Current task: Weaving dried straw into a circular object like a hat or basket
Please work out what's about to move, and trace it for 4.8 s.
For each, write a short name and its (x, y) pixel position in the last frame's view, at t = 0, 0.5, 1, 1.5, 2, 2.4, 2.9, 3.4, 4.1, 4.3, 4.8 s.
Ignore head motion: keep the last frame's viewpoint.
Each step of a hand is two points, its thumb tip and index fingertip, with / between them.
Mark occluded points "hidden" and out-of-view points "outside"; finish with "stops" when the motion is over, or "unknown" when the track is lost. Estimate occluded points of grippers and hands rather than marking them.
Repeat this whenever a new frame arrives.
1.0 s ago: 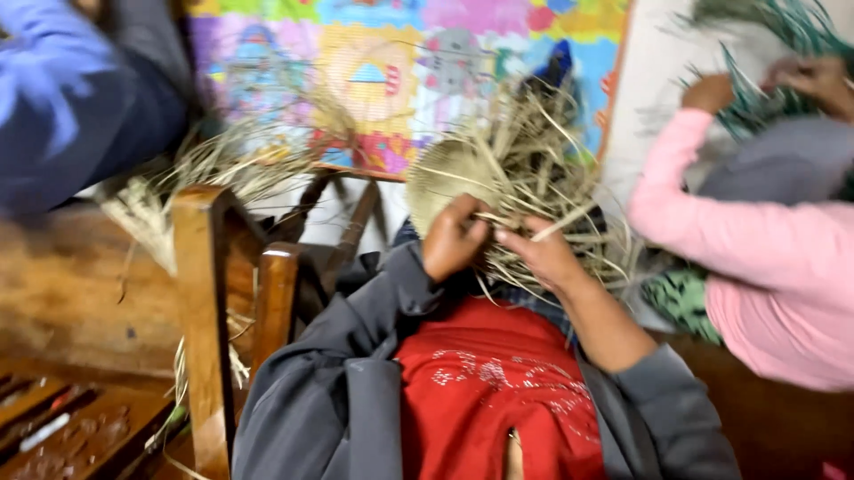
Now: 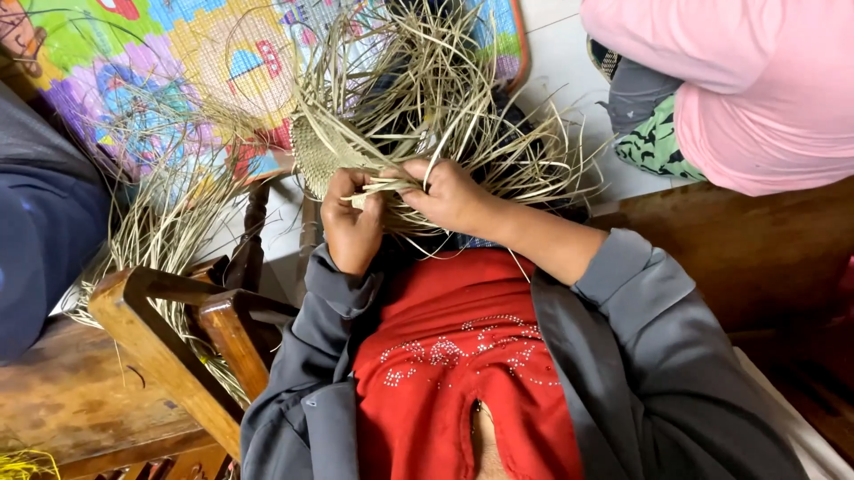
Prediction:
right hand: (401, 197)/(396, 187) (394, 196)/(393, 188) (400, 194)/(402, 184) (410, 199)/(402, 196) (401, 191)/(391, 180) (390, 193)/(382, 178) (391, 187)/(387, 182) (395, 189)/(381, 184) (391, 189)/(376, 187) (387, 197)/(375, 189) (386, 191)/(386, 194)

